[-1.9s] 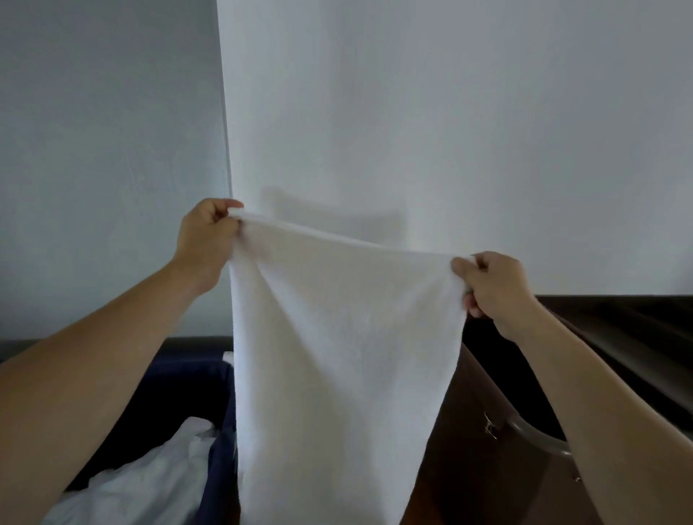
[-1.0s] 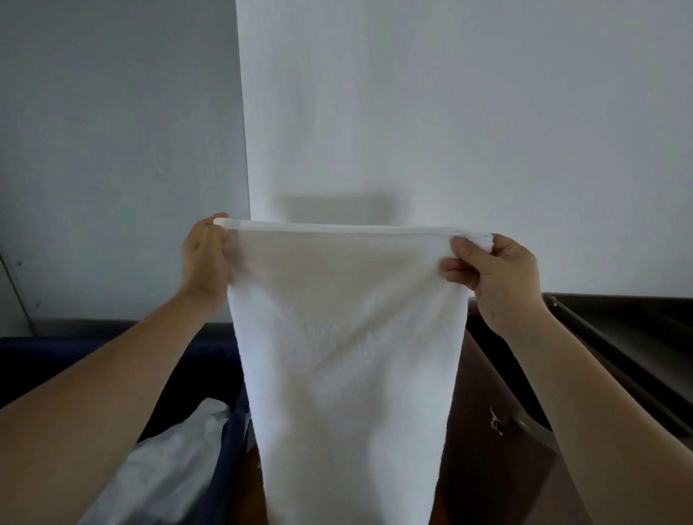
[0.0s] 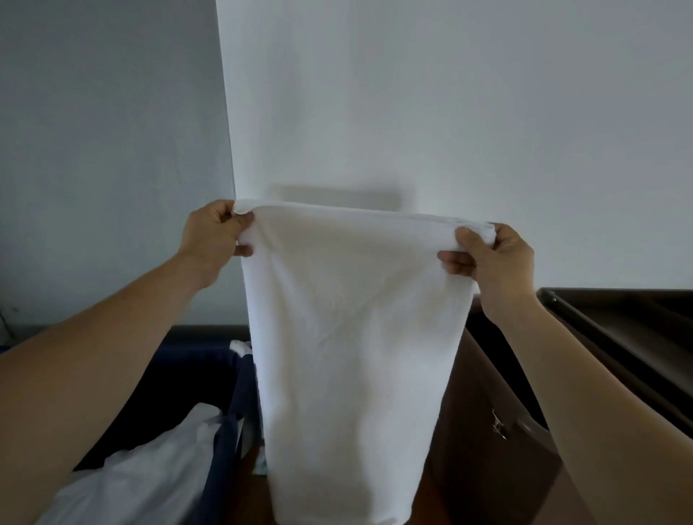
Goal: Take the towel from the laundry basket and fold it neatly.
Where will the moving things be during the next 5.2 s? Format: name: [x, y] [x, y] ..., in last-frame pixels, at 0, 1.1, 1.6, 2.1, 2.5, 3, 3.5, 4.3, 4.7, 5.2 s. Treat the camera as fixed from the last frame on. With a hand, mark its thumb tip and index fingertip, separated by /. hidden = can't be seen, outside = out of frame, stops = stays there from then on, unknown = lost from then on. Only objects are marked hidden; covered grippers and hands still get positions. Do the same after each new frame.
white towel: [352, 357] outside outside outside outside outside outside outside stops
left hand: [249, 212]/[251, 211] outside outside [260, 524]/outside outside outside/[377, 508] outside outside outside outside
right hand: [460, 230]/[467, 230] outside outside [405, 523]/[417, 524] [419, 522]/outside outside [407, 503]/[401, 521] outside outside outside

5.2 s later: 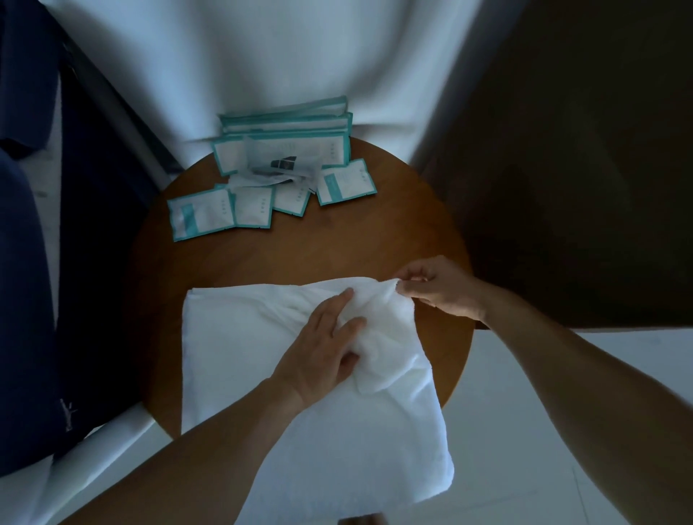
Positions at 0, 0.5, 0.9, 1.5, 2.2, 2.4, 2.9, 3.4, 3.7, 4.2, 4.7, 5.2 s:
white towel: [319, 409] [319, 406] [318, 408] [320, 405] [323, 399] [323, 396] [323, 392] [321, 389] [318, 386] [316, 398] [314, 293] [310, 321]
left hand: [360, 356]/[365, 319] [347, 360]/[352, 343] [345, 361]/[351, 344] [360, 359]/[361, 313] [352, 282]/[337, 258] [322, 290]/[303, 274] [245, 299]/[217, 281] [230, 396]/[174, 387] [232, 443]/[207, 454] [227, 442]/[223, 433] [185, 324]/[173, 309] [208, 371]/[170, 359]
right hand: [399, 286]/[397, 293] [386, 303]/[376, 301] [382, 285]/[385, 286] [383, 304]/[383, 285] [394, 281]/[388, 266] [381, 297]/[399, 245] [393, 267]/[410, 263] [404, 339]/[416, 353] [401, 385]/[427, 386] [399, 412]/[412, 401] [435, 269]/[447, 259] [395, 319]/[422, 316]

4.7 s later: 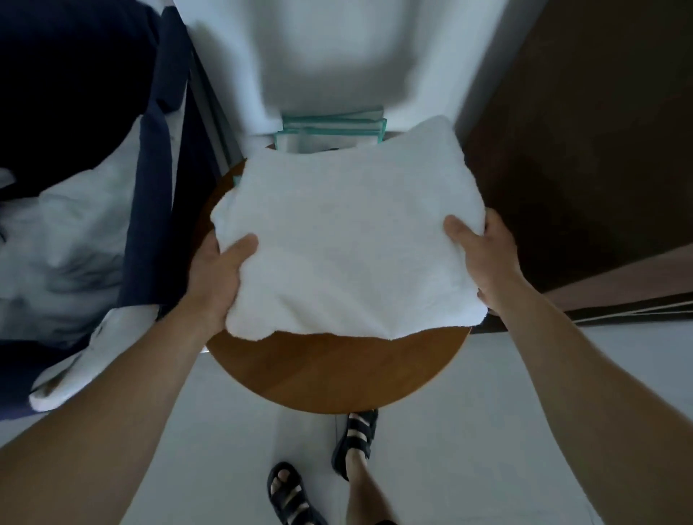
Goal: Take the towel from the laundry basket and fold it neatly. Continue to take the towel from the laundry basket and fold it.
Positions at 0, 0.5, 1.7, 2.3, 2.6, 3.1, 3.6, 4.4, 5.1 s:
white towel: [349, 238] [320, 268] hidden hidden hidden hidden hidden hidden hidden
white towel: [65, 238] [65, 238] [65, 238] [65, 238] [65, 238] [96, 216] outside hidden outside
left hand: [257, 237]/[250, 225] [253, 309]/[223, 297] [302, 253]/[287, 214] outside outside [10, 233]/outside outside unknown
right hand: [445, 216]/[456, 213] [411, 276]/[434, 287] [354, 261]/[373, 224] [81, 116]/[75, 37] [1, 196]/outside [94, 258]/[83, 222] outside unknown

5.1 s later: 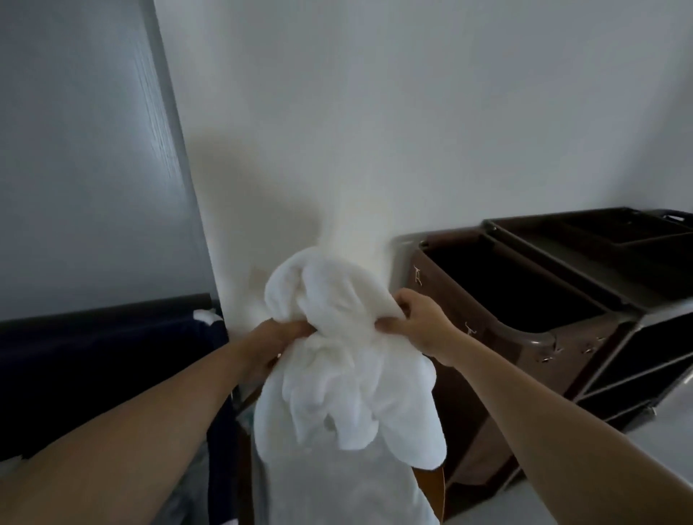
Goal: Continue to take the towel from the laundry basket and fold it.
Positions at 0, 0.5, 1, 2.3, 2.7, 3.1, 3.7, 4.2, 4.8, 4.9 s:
white towel: [346, 357] [390, 413] [409, 390] [381, 393] [377, 378] [376, 398] [378, 387] [378, 381] [370, 388] [371, 389]
left hand: [325, 327]/[319, 323] [373, 371]/[369, 335] [342, 334]/[346, 300] [337, 284]/[342, 289] [348, 276]/[356, 281] [357, 279]/[364, 289] [350, 270]/[362, 269] [359, 260]/[372, 262] [366, 271]/[372, 279] [360, 265]/[369, 273]
right hand: [374, 327]/[390, 318] [369, 329]/[375, 338] [407, 316]/[398, 318] [396, 296]/[388, 267] [378, 269]/[380, 285] [359, 302]/[372, 262] [368, 261]/[379, 260] [373, 247]/[385, 243] [364, 257]/[358, 255] [362, 255]/[353, 263]

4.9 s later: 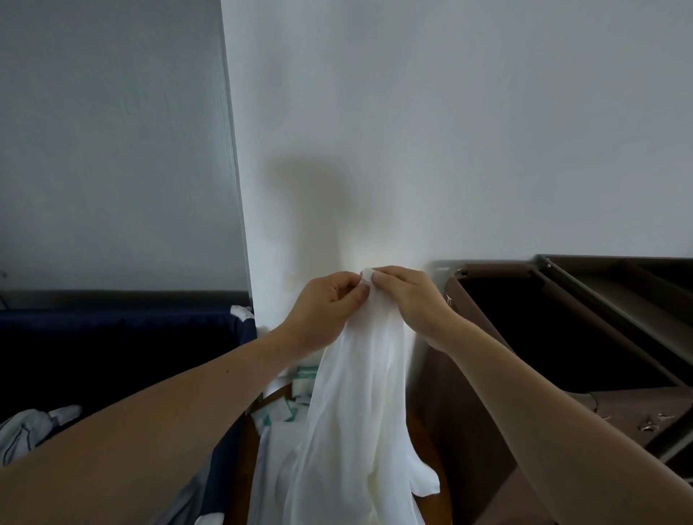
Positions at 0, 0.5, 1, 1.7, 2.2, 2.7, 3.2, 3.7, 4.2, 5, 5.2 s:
white towel: [357, 411] [386, 343] [369, 342] [376, 335] [388, 342] [399, 345] [382, 354] [375, 377] [371, 352] stops
left hand: [363, 282]/[372, 292] [363, 240]/[367, 233] [356, 227]/[360, 206] [363, 288]/[350, 296] [341, 300]/[326, 311] [327, 321]/[325, 321] [333, 269]/[335, 274] [382, 253]/[382, 258] [313, 288]/[306, 305] [235, 291]/[243, 306] [241, 257]/[249, 263]
right hand: [367, 272]/[356, 280] [409, 141]/[412, 162] [402, 128]/[409, 149] [417, 126]/[423, 149] [475, 138]/[472, 162] [504, 144]/[496, 169] [464, 178]/[462, 179] [392, 229]/[407, 247] [449, 169]/[455, 191] [484, 185]/[489, 207] [489, 197]/[494, 219]

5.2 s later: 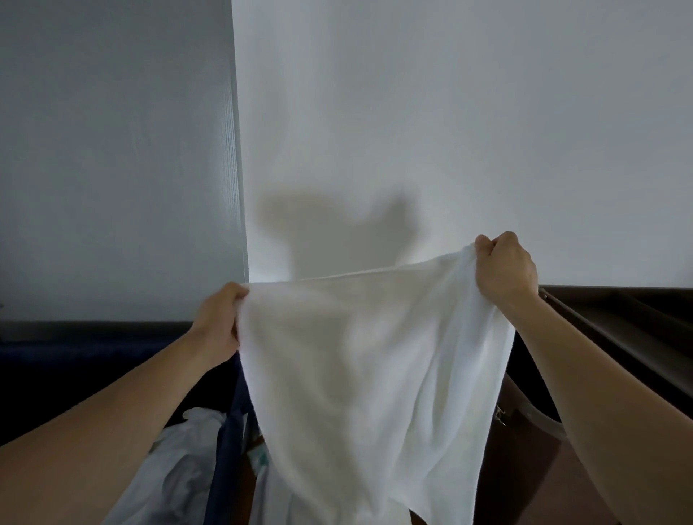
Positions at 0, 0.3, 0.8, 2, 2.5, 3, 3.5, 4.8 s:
white towel: [374, 384] [383, 401] [382, 417] [362, 355] [342, 355] [337, 361] [364, 351] [337, 345]
left hand: [248, 292]/[255, 297] [349, 267]/[352, 276] [390, 279]/[395, 299] [345, 182]/[357, 186] [285, 199]/[290, 199] [275, 213]/[283, 214] [257, 205]/[265, 204] [247, 188]/[250, 189]
right hand: [487, 235]/[492, 256] [422, 254]/[430, 272] [399, 273]/[382, 288] [424, 350]/[422, 335] [437, 338]/[435, 310] [439, 369]/[453, 359] [480, 236]/[501, 243] [483, 200]/[482, 212]

